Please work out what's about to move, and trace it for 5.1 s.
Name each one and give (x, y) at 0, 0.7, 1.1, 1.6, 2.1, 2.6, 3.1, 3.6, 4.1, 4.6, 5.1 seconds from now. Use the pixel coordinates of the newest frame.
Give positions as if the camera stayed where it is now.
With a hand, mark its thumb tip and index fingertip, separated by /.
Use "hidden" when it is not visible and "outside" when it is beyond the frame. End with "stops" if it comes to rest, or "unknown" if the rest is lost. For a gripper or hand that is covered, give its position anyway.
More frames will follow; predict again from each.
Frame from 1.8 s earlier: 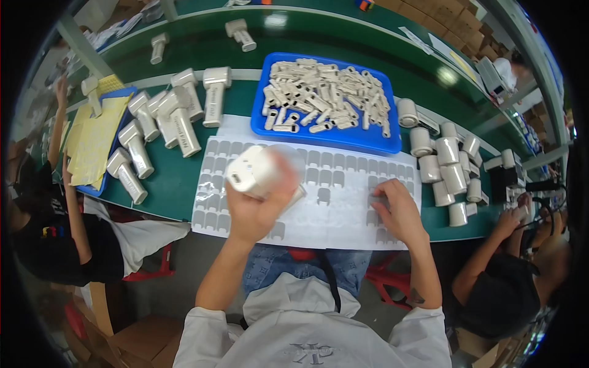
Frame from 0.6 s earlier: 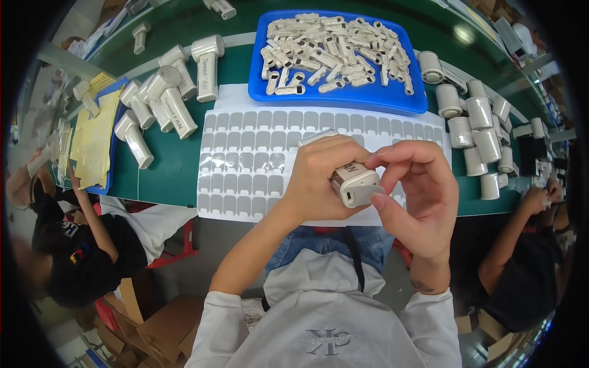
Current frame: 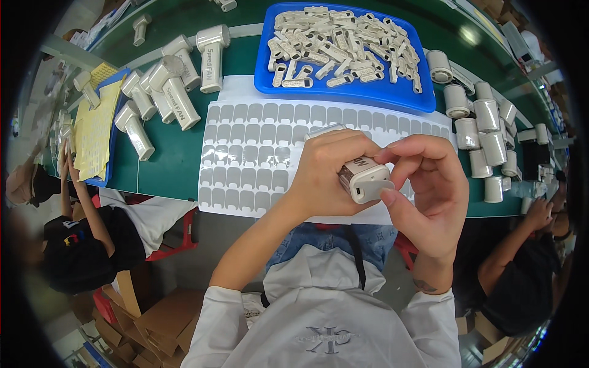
white handheld fan: (357, 173) (360, 172) (359, 172) (359, 174) (320, 163) outside outside stops
white handheld fan: (487, 115) (487, 115) (487, 115) (487, 115) (487, 115) (487, 115) (487, 115) (486, 106) (357, 109) (358, 151) (350, 151)
grey oval sticker: (376, 191) (376, 188) (375, 187) (375, 187) (329, 164) outside hidden hidden hidden hidden hidden
left hand: (378, 185)/(376, 166) (382, 184)/(376, 162) (381, 184)/(376, 163) (381, 185)/(377, 164) (349, 186)/(346, 153) outside (438, 46)/(433, 38) (487, 129)/(482, 95) (339, 170)/(351, 111) (308, 173)/(343, 167) (338, 178)/(347, 133)

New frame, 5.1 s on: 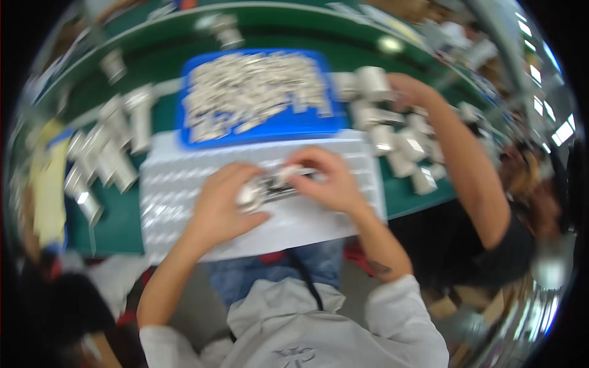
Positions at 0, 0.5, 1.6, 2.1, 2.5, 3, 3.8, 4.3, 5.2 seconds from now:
white handheld fan: (267, 189) (275, 186) (270, 185) (267, 189) (261, 189) (278, 180) (266, 188) (279, 207) (201, 177)
small white plastic cover panel: (289, 172) (284, 181) (277, 177) (275, 181) (268, 183) (304, 145) (273, 178) (279, 200) (199, 186)
left hand: (263, 214)/(261, 173) (271, 197)/(271, 175) (266, 190)/(267, 166) (266, 192)/(265, 172) (256, 192)/(260, 171) (265, 187)/(266, 159) (263, 191)/(262, 173) (272, 218)/(271, 202) (221, 181)/(185, 149)
right hand: (291, 180)/(286, 163) (300, 186)/(291, 177) (287, 178)/(283, 170) (289, 182)/(284, 178) (273, 196)/(277, 181) (292, 164)/(290, 146) (284, 184)/(276, 173) (286, 216)/(272, 184) (328, 201)/(323, 185)

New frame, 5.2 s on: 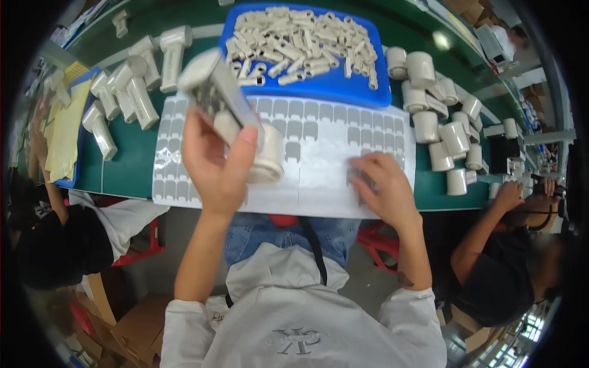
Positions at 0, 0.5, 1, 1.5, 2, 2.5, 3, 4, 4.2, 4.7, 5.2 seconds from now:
white handheld fan: (230, 115) (298, 145) (319, 173) (325, 176) stops
grey oval sticker: hidden hidden (355, 194) (335, 189) (338, 190) (337, 189) (336, 187) stops
left hand: (253, 124)/(218, 84) (312, 146)/(318, 129) (332, 187)/(342, 169) (334, 191)/(338, 169) (336, 190)/(341, 168) stops
right hand: (360, 175)/(359, 157) (359, 185)/(360, 176) (362, 201)/(382, 161) (341, 193)/(361, 131) (340, 195)/(358, 140) (341, 195)/(358, 142) (339, 193)/(356, 140) (338, 192)/(357, 138) (342, 192)/(362, 140) (340, 190)/(359, 138) (338, 188)/(359, 138)

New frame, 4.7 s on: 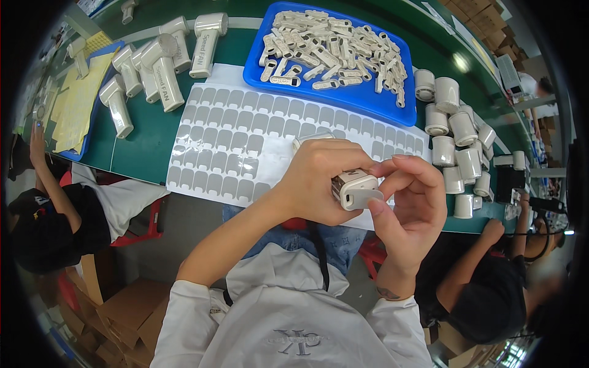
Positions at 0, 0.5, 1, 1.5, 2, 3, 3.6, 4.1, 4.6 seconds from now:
white handheld fan: (350, 184) (350, 184) (337, 185) outside (335, 3) stops
white handheld fan: (447, 96) (447, 96) (447, 96) (447, 96) (447, 96) (317, 140) (331, 155) (334, 156) (338, 157)
grey oval sticker: (366, 198) (366, 196) (352, 189) outside hidden hidden hidden hidden hidden
small white plastic cover panel: hidden hidden hidden hidden hidden (383, 105) (363, 146) (361, 153) (350, 157)
left hand: (360, 198)/(368, 179) (362, 197)/(368, 178) (350, 193)/(358, 178) (376, 14)/(388, 3) (408, 51)/(399, 26) (304, 157)/(307, 111) (319, 178)/(328, 144) (347, 161)/(355, 147) (328, 168)/(338, 145)
right hand: (368, 202)/(395, 156) (366, 200)/(395, 155) (381, 179)/(374, 147) (411, 210)/(418, 190) (439, 214)/(440, 200) (386, 108)/(386, 103) (368, 148)/(366, 142) (371, 156)/(364, 139) (360, 166)/(354, 149)

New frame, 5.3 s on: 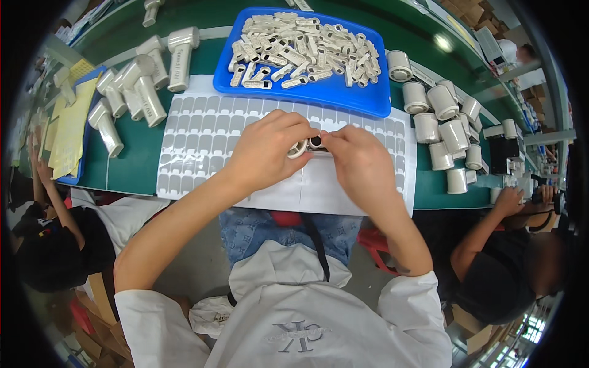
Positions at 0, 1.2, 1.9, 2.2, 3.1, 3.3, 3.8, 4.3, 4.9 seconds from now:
white handheld fan: (311, 146) (325, 131) (299, 130) (317, 150) (337, 171) (337, 171) (337, 171) (336, 171) (334, 140)
grey oval sticker: hidden hidden hidden (382, 175) (354, 181) (355, 181) (353, 180) (352, 179) (343, 136)
small white plastic cover panel: (320, 141) (306, 134) hidden hidden hidden hidden hidden hidden hidden
left hand: (305, 157)/(316, 136) (317, 159)/(309, 119) (323, 134)/(306, 100) (337, 159)/(332, 139) (356, 186)/(352, 160) (356, 185)/(352, 159) (356, 184)/(351, 160) (355, 184)/(350, 160) (348, 157)/(346, 130)
right hand: (332, 152)/(324, 138) (374, 166)/(376, 142) (375, 183)/(375, 175) (380, 185)/(387, 179) (357, 187)/(377, 160) (357, 186)/(376, 163) (354, 185)/(372, 163) (351, 185)/(370, 159) (370, 160)/(363, 147)

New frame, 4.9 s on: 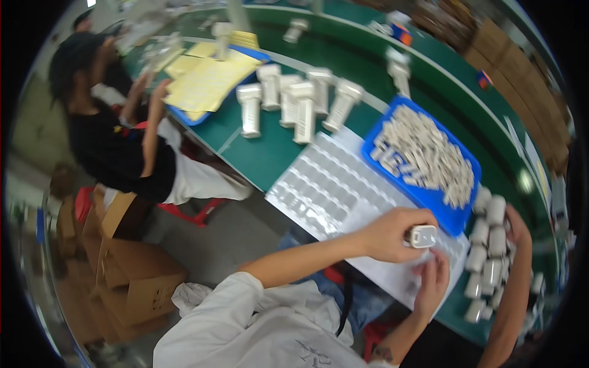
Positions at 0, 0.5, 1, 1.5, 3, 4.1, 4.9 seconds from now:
white handheld fan: (419, 236) (467, 124) (447, 108) (438, 100) stops
white handheld fan: (496, 212) (496, 212) (496, 212) (497, 218) (370, 219) (385, 208) (389, 207)
grey oval sticker: (426, 236) (473, 124) (455, 124) hidden hidden hidden hidden
small white plastic cover panel: hidden hidden hidden hidden (407, 224) (403, 186) (392, 206)
left hand: (421, 252)/(430, 233) (465, 137)/(470, 123) (452, 131)/(456, 117) (487, 229)/(498, 209) (356, 234)/(366, 210) (386, 213)/(390, 190) (378, 213)/(384, 194)
right hand: (429, 261)/(428, 250) (396, 276)/(398, 269) (396, 280)/(397, 273) (400, 275)/(400, 269) (393, 221)/(394, 203) (405, 188)/(404, 172) (397, 218)/(399, 206)

